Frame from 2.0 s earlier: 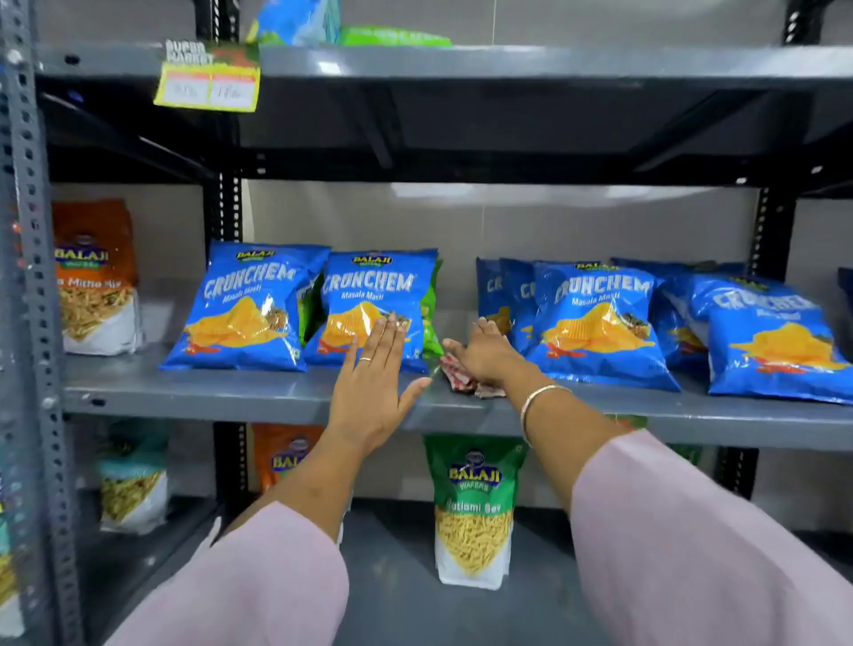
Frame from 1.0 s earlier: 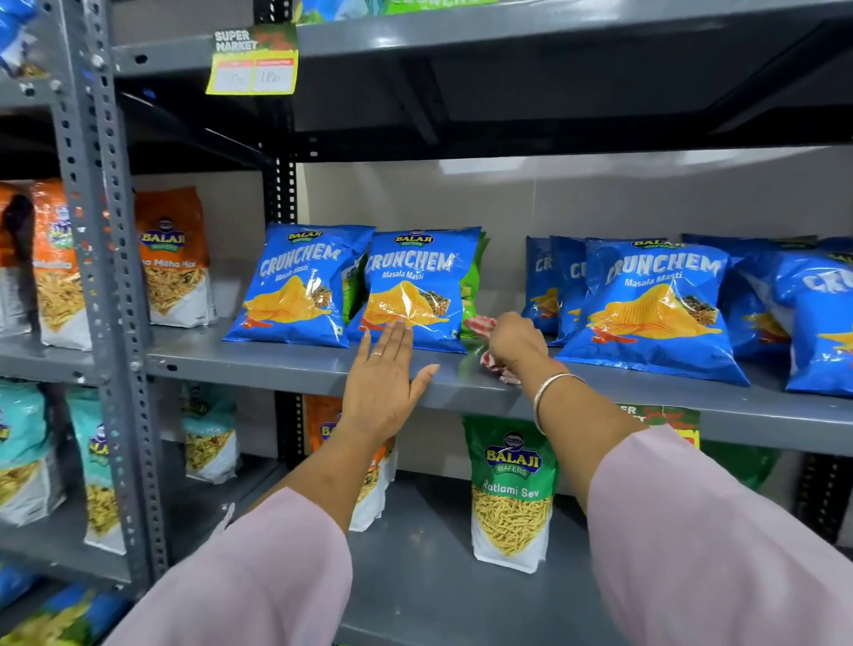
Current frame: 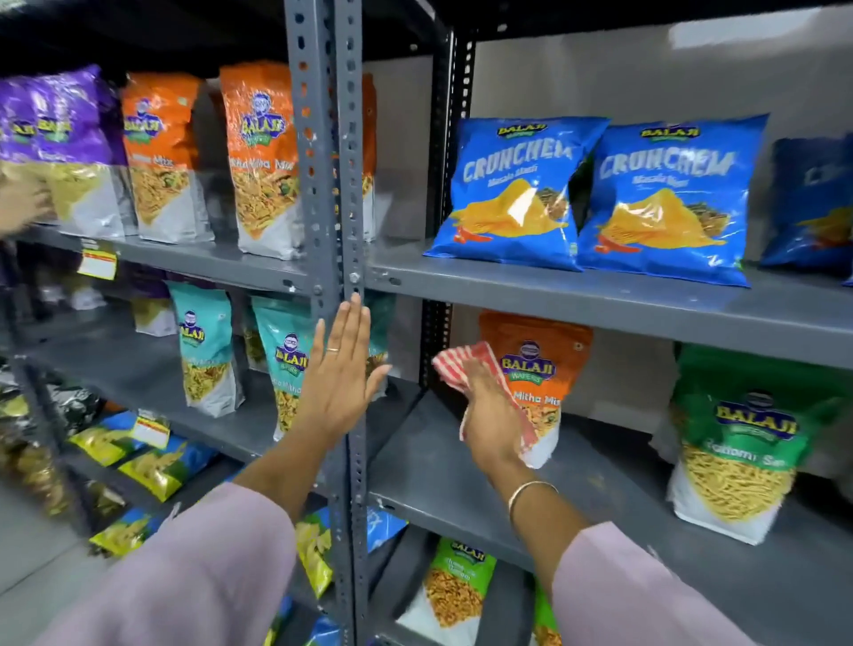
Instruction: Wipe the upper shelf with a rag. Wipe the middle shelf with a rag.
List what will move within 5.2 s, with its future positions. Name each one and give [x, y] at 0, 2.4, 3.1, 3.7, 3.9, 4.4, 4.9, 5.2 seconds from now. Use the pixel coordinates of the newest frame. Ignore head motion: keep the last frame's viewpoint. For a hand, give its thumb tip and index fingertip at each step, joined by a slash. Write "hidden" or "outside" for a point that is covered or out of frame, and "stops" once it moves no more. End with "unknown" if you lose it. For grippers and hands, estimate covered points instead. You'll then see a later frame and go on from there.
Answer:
red and white checked rag: [477, 386] [410, 437] [443, 456] [497, 492] [469, 491] [574, 490] [630, 481] [602, 445]
left hand: [387, 354]/[356, 304] [368, 337]/[348, 296] [372, 336]/[355, 295] [370, 334]/[346, 294] [384, 346]/[357, 304] [532, 476]/[512, 435] [548, 521]/[513, 495] [536, 514]/[511, 509]
right hand: [479, 404]/[455, 356] [395, 429]/[406, 392] [441, 449]/[436, 433] [475, 484]/[480, 462] [459, 500]/[456, 464] [584, 505]/[582, 486] [600, 481]/[631, 462] [585, 465]/[581, 426]

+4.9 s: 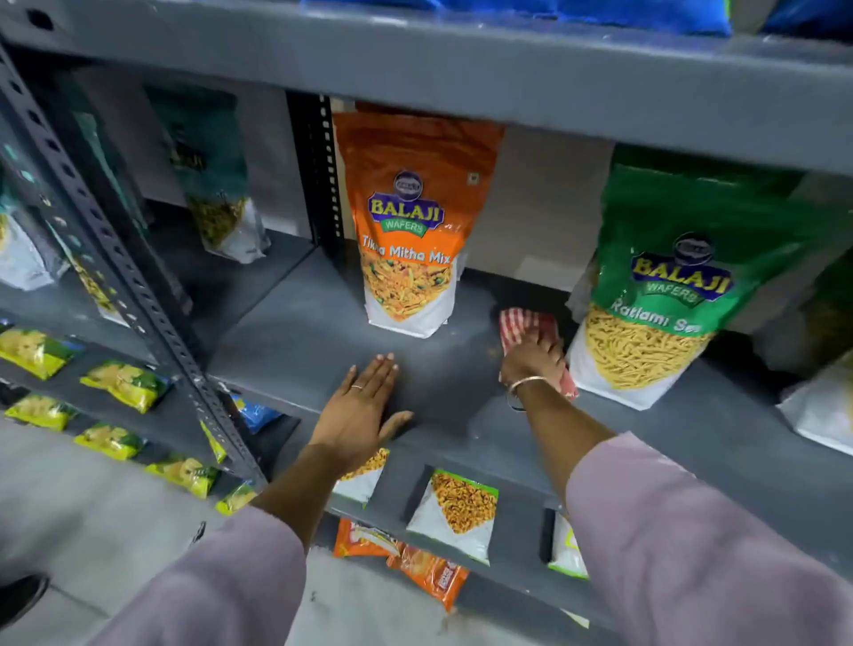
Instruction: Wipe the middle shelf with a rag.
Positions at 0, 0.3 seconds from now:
red and white checked rag: [533, 346] [512, 307]
right hand: [499, 348]/[539, 325] [489, 330]/[493, 285]

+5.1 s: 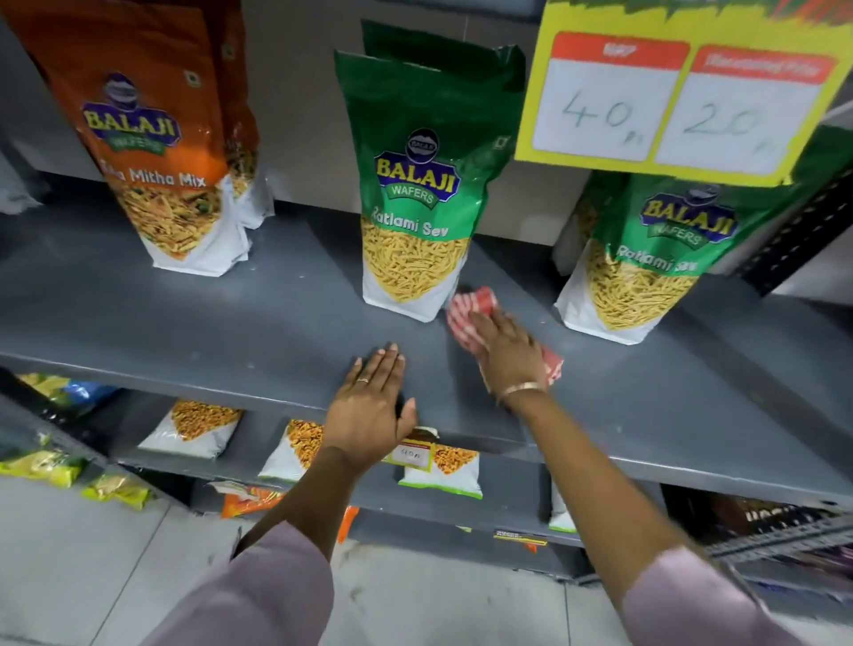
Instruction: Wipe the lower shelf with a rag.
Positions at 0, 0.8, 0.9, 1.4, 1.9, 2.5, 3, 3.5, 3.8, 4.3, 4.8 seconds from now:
red and white checked rag: [493, 333] [473, 424] [487, 454] [522, 369] [549, 374] [729, 390] [702, 343] [693, 294] [741, 329] [827, 342] [757, 408]
left hand: [404, 401]/[389, 376] [399, 402]/[385, 379] [398, 403]/[386, 381] [399, 403]/[387, 382] [416, 400]/[389, 377] [683, 429]/[605, 420] [659, 441]/[611, 405] stops
right hand: [482, 342]/[477, 306] [473, 470]/[448, 427] [522, 466]/[484, 429] [525, 389]/[498, 334] [543, 389]/[540, 344] [722, 403]/[711, 359] [698, 357]/[687, 308] [675, 285]/[668, 269] [727, 324]/[738, 305] [833, 348]/[815, 314] [773, 425]/[747, 397]

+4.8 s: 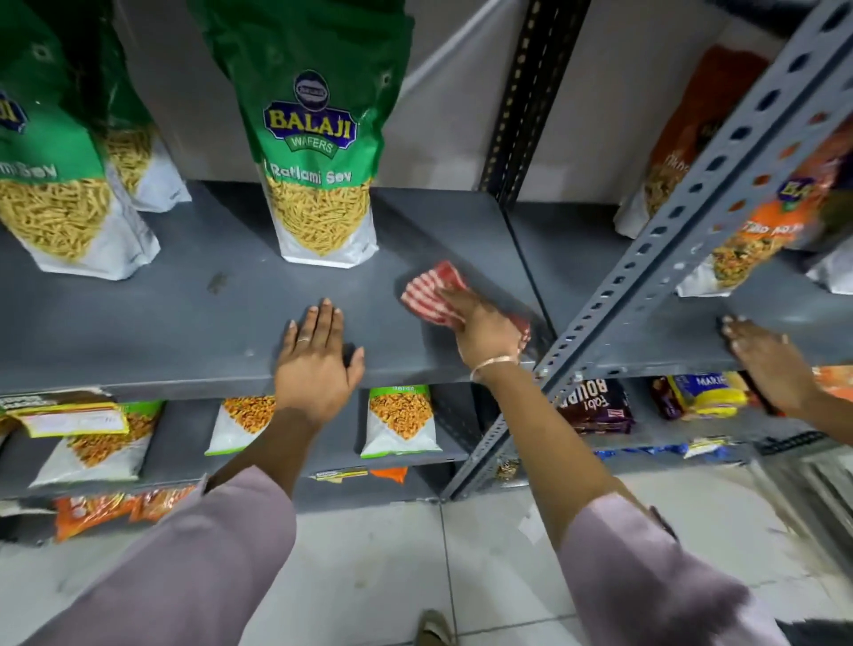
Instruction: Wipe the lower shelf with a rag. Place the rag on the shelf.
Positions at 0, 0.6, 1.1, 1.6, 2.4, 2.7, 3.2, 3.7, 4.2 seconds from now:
red and white checked rag: [453, 304] [457, 322] [525, 244] [425, 227] [425, 310] [411, 335] [335, 300] outside hidden
left hand: [356, 352]/[331, 331] [352, 352]/[331, 334] [392, 335]/[370, 310] [355, 350]/[335, 326] [350, 319]/[338, 323] [375, 310]/[358, 309] [310, 282]/[315, 258] outside unknown
right hand: [462, 315]/[449, 296] [463, 338]/[459, 305] [510, 241]/[515, 211] [403, 221]/[406, 201] [427, 308]/[414, 294] [430, 298]/[437, 304] [359, 296]/[371, 284] outside unknown

